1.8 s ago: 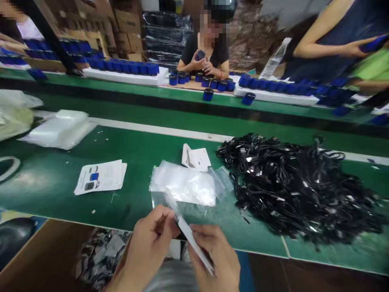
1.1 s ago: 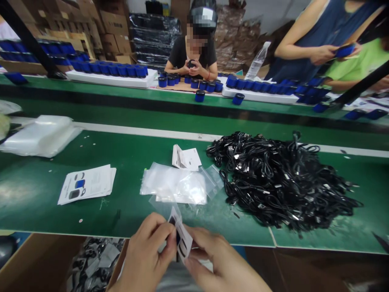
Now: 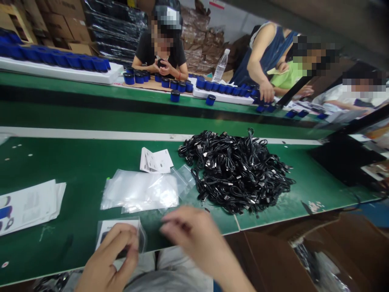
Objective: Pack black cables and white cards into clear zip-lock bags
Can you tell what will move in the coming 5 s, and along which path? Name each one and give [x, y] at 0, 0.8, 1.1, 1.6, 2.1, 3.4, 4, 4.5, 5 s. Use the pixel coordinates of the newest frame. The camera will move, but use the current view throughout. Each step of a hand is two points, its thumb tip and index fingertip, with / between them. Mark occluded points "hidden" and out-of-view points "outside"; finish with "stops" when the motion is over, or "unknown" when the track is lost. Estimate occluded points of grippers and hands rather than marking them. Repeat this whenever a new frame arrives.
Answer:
clear zip-lock bag: [120, 232] [123, 227] [119, 226] [129, 233] [133, 243] [141, 254] [149, 259] [148, 259] hidden
folded white card: [117, 230] [122, 224] [117, 223] [126, 231] [129, 242] [143, 261] [151, 264] [149, 262] hidden
coiled black cable: hidden [156, 243] [148, 242] [144, 236] [140, 241] [136, 256] [147, 260] hidden hidden
left hand: [135, 243]/[135, 253] [138, 234]/[142, 242] [134, 242]/[140, 247] [133, 253]/[138, 262] [139, 269]/[143, 281] [139, 246]/[142, 237] [141, 241]/[142, 255] unknown
right hand: [171, 217]/[170, 217] [150, 247]/[147, 254] [150, 245]/[136, 253] [144, 246]/[144, 238] [152, 239]/[153, 235] [152, 237]/[153, 249] [161, 234]/[161, 245] [154, 239]/[152, 253] [169, 216]/[162, 200]

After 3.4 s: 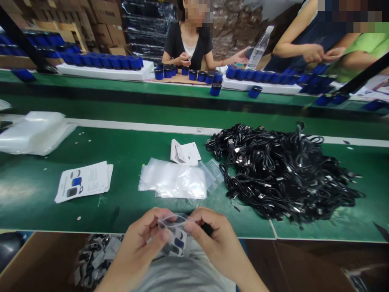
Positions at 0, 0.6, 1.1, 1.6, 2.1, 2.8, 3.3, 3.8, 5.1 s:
clear zip-lock bag: [174, 235] [181, 241] [181, 241] hidden hidden hidden hidden hidden hidden
coiled black cable: [170, 235] [180, 242] hidden hidden hidden hidden hidden hidden hidden
clear zip-lock bag: [211, 175] [211, 175] [211, 175] [211, 175] [173, 205] [163, 215] [167, 214] [168, 215] [167, 221]
left hand: [173, 228]/[174, 220] [174, 224]/[173, 236] unknown
right hand: [185, 222]/[185, 233] [191, 221]/[192, 232] [185, 225]/[183, 236] [201, 206]/[194, 190] [183, 217]/[171, 211] [179, 218]/[180, 228] [171, 225]/[168, 236] [175, 229]/[172, 239] [185, 153]/[181, 155]

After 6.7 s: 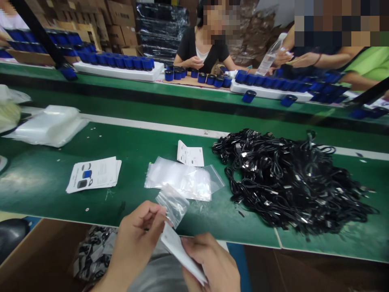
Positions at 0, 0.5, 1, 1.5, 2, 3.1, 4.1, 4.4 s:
clear zip-lock bag: [172, 205] [177, 215] [162, 219] [165, 213] [165, 211] [172, 213] [171, 220] [178, 233]
folded white card: [182, 253] [193, 242] [173, 226] [164, 209] [163, 206] [171, 211] [169, 219] [176, 234]
coiled black cable: hidden hidden hidden hidden [234, 169] [192, 235] [180, 223] [172, 230]
left hand: [167, 209]/[165, 221] [175, 227]/[178, 238] [177, 238]/[182, 246] [175, 224]/[174, 235] [175, 215]/[174, 227] [172, 232]/[178, 241] [176, 239]/[181, 251] [185, 238]/[180, 217]
right hand: [190, 254]/[181, 247] [195, 239]/[189, 243] [192, 230]/[193, 226] [226, 195]/[223, 190] [234, 168]/[230, 166] [196, 254]/[179, 246] [191, 220]/[194, 217] [186, 229]/[180, 235]

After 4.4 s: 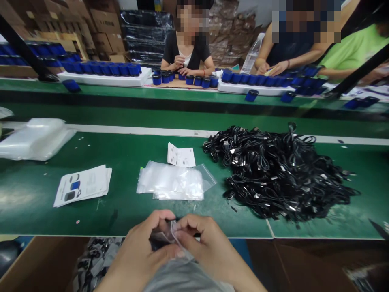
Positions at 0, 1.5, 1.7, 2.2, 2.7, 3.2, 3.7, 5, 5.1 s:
clear zip-lock bag: [170, 235] [174, 243] [175, 245] hidden hidden hidden hidden hidden hidden
folded white card: [167, 237] [174, 247] [175, 248] hidden hidden hidden hidden hidden hidden
coiled black cable: [164, 234] [175, 239] [175, 242] hidden hidden hidden hidden hidden hidden
clear zip-lock bag: [204, 178] [204, 178] [204, 178] [204, 178] [203, 178] [158, 218] [159, 211] [147, 218] [148, 216]
left hand: [178, 240]/[172, 220] [170, 227]/[173, 236] [171, 228]/[174, 238] [156, 250]/[150, 273] unknown
right hand: [178, 231]/[172, 237] [181, 225]/[178, 233] [181, 228]/[177, 237] [197, 211]/[189, 207] [207, 195]/[197, 189] [186, 219]/[183, 212] [165, 224]/[167, 230] [178, 225]/[170, 230] [181, 222]/[176, 230]

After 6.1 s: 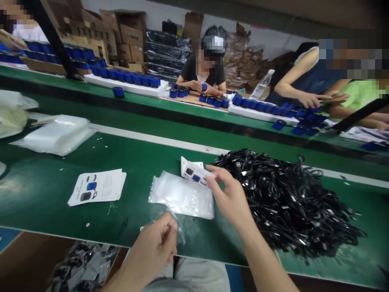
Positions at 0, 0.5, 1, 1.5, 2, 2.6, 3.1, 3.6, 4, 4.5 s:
clear zip-lock bag: [165, 226] [173, 223] [169, 224] [175, 224] [173, 223] [180, 226] [178, 225] [175, 234] [176, 226] [176, 226]
folded white card: [196, 174] [189, 252] [201, 245] [203, 254] [199, 253] [203, 253] [190, 241] [169, 233] [169, 222] [169, 221]
coiled black cable: hidden hidden hidden hidden hidden hidden hidden hidden [261, 205] [257, 197]
left hand: [180, 229]/[175, 240] [182, 231]/[174, 241] [181, 233]/[180, 244] [185, 238]/[185, 249] [189, 246]/[189, 256] [189, 251]/[191, 264] [190, 255]/[193, 267] unknown
right hand: [205, 180]/[201, 185] [204, 244]/[214, 250] [214, 253]/[218, 237] [202, 256]/[194, 248] [199, 254]/[199, 269] [205, 249]/[199, 253] [203, 264]/[200, 269] [186, 241]/[188, 244] [261, 198]/[259, 201] [257, 198]/[255, 196]

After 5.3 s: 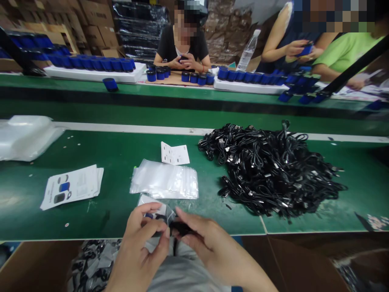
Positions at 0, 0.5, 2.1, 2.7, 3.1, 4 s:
clear zip-lock bag: [154, 211] [161, 219] [161, 236] hidden hidden hidden
folded white card: [152, 208] [158, 216] [161, 240] hidden hidden hidden
coiled black cable: [177, 227] [170, 222] [160, 234] hidden hidden hidden
clear zip-lock bag: hidden hidden [172, 183] [172, 183] [166, 182] [151, 213]
left hand: [160, 230]/[163, 235] [166, 238]/[170, 246] [164, 219]/[166, 230] unknown
right hand: [183, 236]/[169, 216] [178, 227]/[177, 222] [175, 223]/[174, 232] [163, 195]/[160, 183] [169, 195]/[161, 197] [164, 220]/[167, 227]

